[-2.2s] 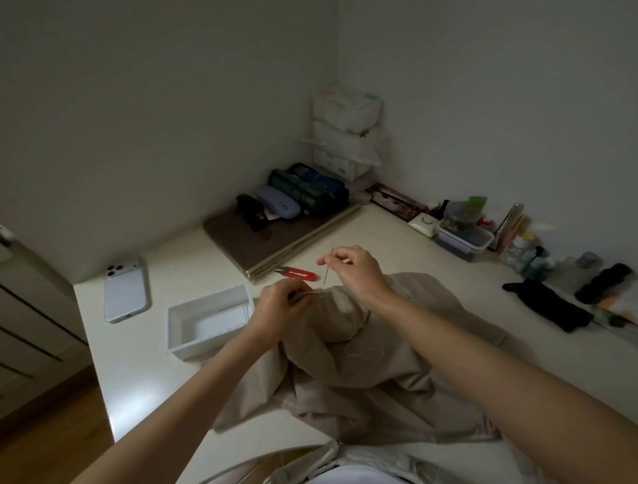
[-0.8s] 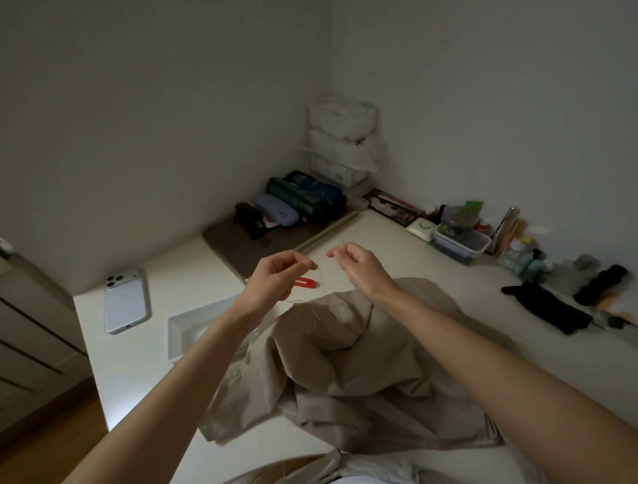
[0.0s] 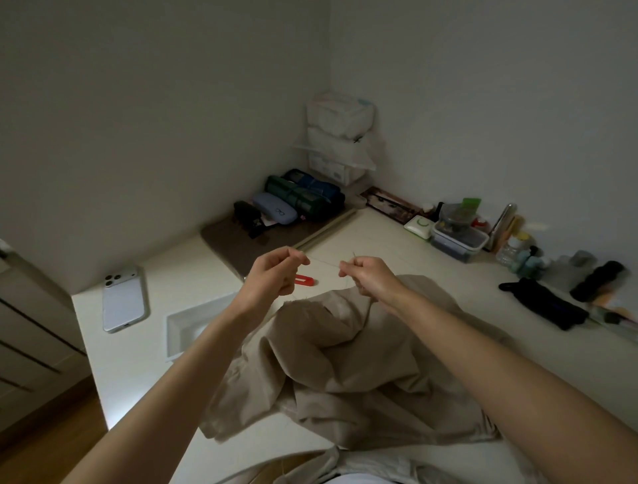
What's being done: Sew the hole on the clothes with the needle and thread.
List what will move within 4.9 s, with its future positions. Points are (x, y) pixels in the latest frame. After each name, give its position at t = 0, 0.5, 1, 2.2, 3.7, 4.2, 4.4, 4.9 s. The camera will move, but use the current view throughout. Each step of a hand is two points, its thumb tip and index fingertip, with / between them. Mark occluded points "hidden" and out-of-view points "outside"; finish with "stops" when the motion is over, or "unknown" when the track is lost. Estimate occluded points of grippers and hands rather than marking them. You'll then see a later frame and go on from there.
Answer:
sewing needle with thread: (354, 258) (374, 284) (331, 261) (316, 273) (312, 302) (310, 299) (311, 292) (309, 289)
left hand: (301, 254)/(308, 267) (308, 240)/(316, 249) (315, 256)/(321, 265) (296, 307)/(283, 292) (300, 290)/(301, 297) (302, 290)/(305, 296) (309, 290)/(312, 298) (308, 287)/(316, 296)
right hand: (340, 262)/(339, 276) (358, 294)/(360, 301) (318, 259)/(306, 276) (299, 287)/(301, 280) (311, 302)/(314, 308) (312, 300)/(313, 304) (310, 299)/(309, 303) (309, 290)/(308, 297)

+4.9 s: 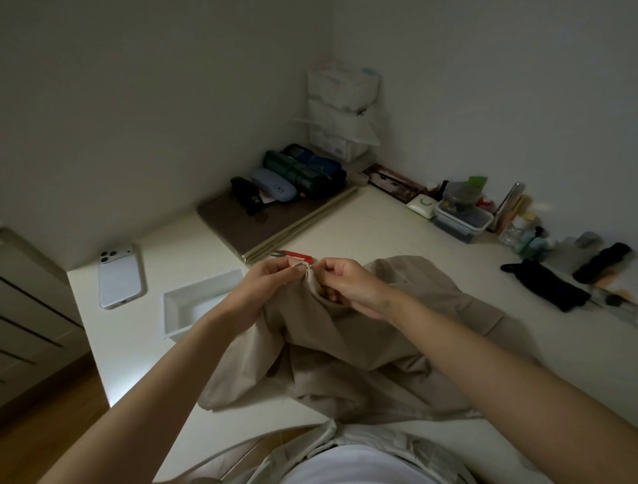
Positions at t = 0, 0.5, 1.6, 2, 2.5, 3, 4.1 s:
sewing needle with thread: (308, 267) (304, 265) (299, 259) (322, 256) (342, 257) (320, 259) (345, 257)
left hand: (307, 266)/(315, 275) (307, 263)/(317, 272) (300, 262)/(311, 268) (287, 255)/(291, 265) (287, 250)/(292, 264) (287, 253)/(291, 265) (291, 248)/(294, 260)
right hand: (309, 269)/(307, 276) (307, 267)/(303, 264) (300, 261)/(295, 257) (323, 265)/(316, 275) (331, 266)/(334, 267) (305, 269)/(313, 281) (334, 266)/(332, 264)

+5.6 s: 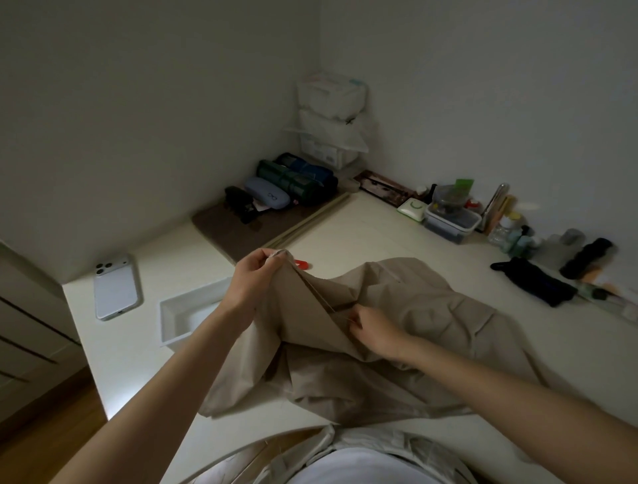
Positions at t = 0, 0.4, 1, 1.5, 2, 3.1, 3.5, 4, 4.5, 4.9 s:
sewing needle with thread: (352, 312) (340, 257) (311, 264) (322, 257) (311, 268) (303, 276) (297, 268) (287, 255) (265, 242) (264, 232)
left hand: (284, 249)/(288, 259) (299, 258)/(305, 268) (306, 273)/(311, 282) (306, 272)/(307, 283) (295, 267)/(297, 272) (298, 279)/(304, 282) (295, 267)/(301, 270) (296, 263)/(303, 267) (269, 255)/(271, 263) (272, 247)/(273, 257)
right hand: (346, 321)/(343, 320) (333, 262)/(331, 266) (314, 254)/(313, 273) (328, 255)/(324, 264) (312, 274)/(310, 279) (305, 278)/(301, 284) (303, 274)/(297, 277) (298, 271)/(299, 283) (315, 300)/(316, 318) (357, 330)/(377, 349)

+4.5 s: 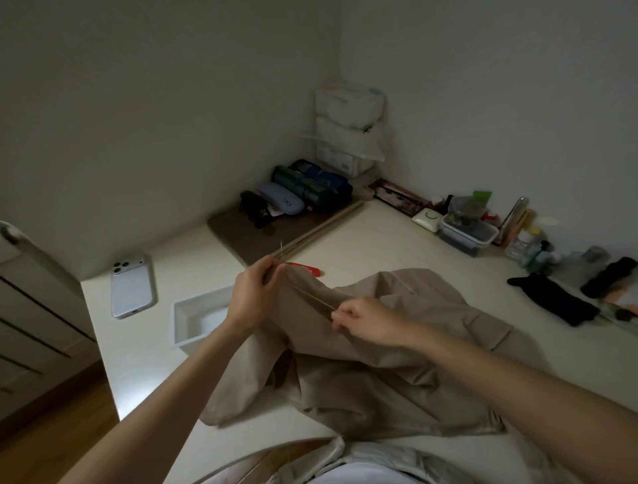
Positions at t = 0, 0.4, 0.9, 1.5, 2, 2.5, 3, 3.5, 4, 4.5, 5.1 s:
sewing needle with thread: (281, 248) (280, 239) (306, 261) (333, 238) (362, 247) (327, 237) (339, 247) (367, 267) (364, 262) (314, 271) (322, 278)
left hand: (284, 261)/(286, 270) (287, 253)/(288, 264) (309, 271)/(314, 278) (308, 307)/(321, 293) (313, 245)/(322, 259) (314, 249)/(324, 265) (306, 254)/(316, 269) (309, 233)/(316, 247) (288, 233)/(296, 243) (249, 273)/(268, 269) (300, 284)/(294, 299)
right hand: (329, 308)/(329, 327) (369, 341)/(389, 361) (324, 273)/(319, 264) (336, 228)/(326, 232) (363, 248)/(356, 254) (325, 229)/(313, 247) (325, 252)/(328, 267) (363, 280)/(370, 285) (355, 268)/(353, 279) (298, 278)/(303, 286) (304, 281)/(312, 290)

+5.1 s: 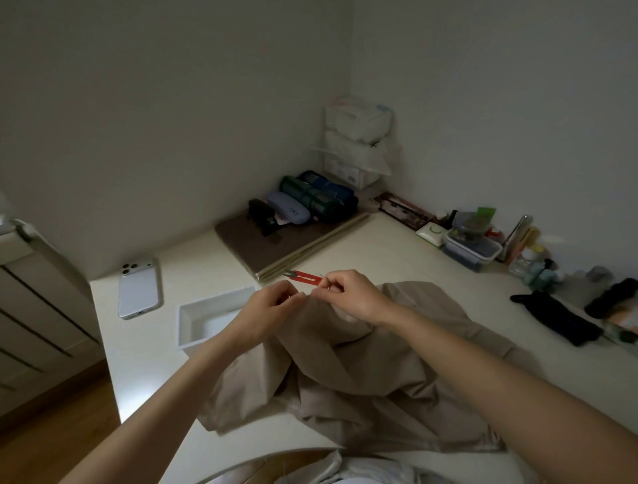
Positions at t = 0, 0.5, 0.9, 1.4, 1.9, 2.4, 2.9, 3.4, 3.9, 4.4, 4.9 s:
sewing needle with thread: (326, 286) (334, 290) (321, 298) (317, 296) (314, 293) (313, 286) (310, 283) (307, 281) (334, 293) (350, 297) (332, 289)
left hand: (304, 291)/(297, 306) (308, 305)/(309, 310) (307, 295)/(308, 303) (306, 292)/(306, 301) (310, 291)/(306, 301) (311, 287)/(315, 292) (311, 286)/(316, 291) (310, 282)/(316, 289) (298, 276)/(303, 282) (304, 276)/(307, 281) (310, 279)/(312, 285)
right hand: (308, 289)/(316, 298) (335, 278)/(315, 278) (321, 293)/(317, 295) (320, 292)/(316, 296) (316, 295)/(310, 299) (313, 287)/(307, 291) (317, 284)/(308, 282) (306, 281)/(304, 281) (337, 299)/(332, 310) (345, 295)/(343, 295) (315, 287)/(319, 297)

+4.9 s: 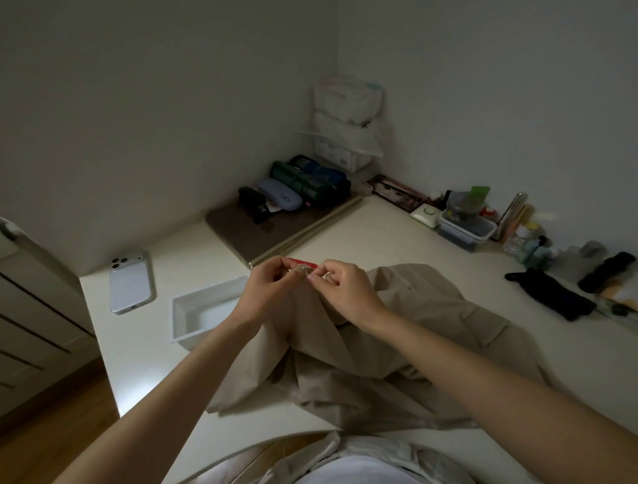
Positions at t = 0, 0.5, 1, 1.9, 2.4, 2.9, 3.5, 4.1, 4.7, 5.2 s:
sewing needle with thread: (325, 275) (350, 299) (375, 318) (332, 282) (352, 310) (329, 274) (324, 259) (337, 256) (326, 284) (320, 277)
left hand: (302, 266)/(304, 272) (294, 261)/(295, 264) (289, 255)/(291, 258) (294, 259)/(296, 262) (291, 254)/(292, 257) (296, 258)/(301, 265) (298, 264)/(307, 272) (298, 269)/(303, 281) (280, 264)/(295, 279) (302, 289)/(303, 289)
right hand: (307, 274)/(312, 284) (339, 301)/(347, 312) (373, 325)/(370, 331) (321, 278)/(324, 286) (345, 316)/(338, 311) (317, 280)/(313, 265) (314, 264)/(319, 269) (324, 266)/(326, 270) (303, 300)/(311, 281) (298, 287)/(307, 284)

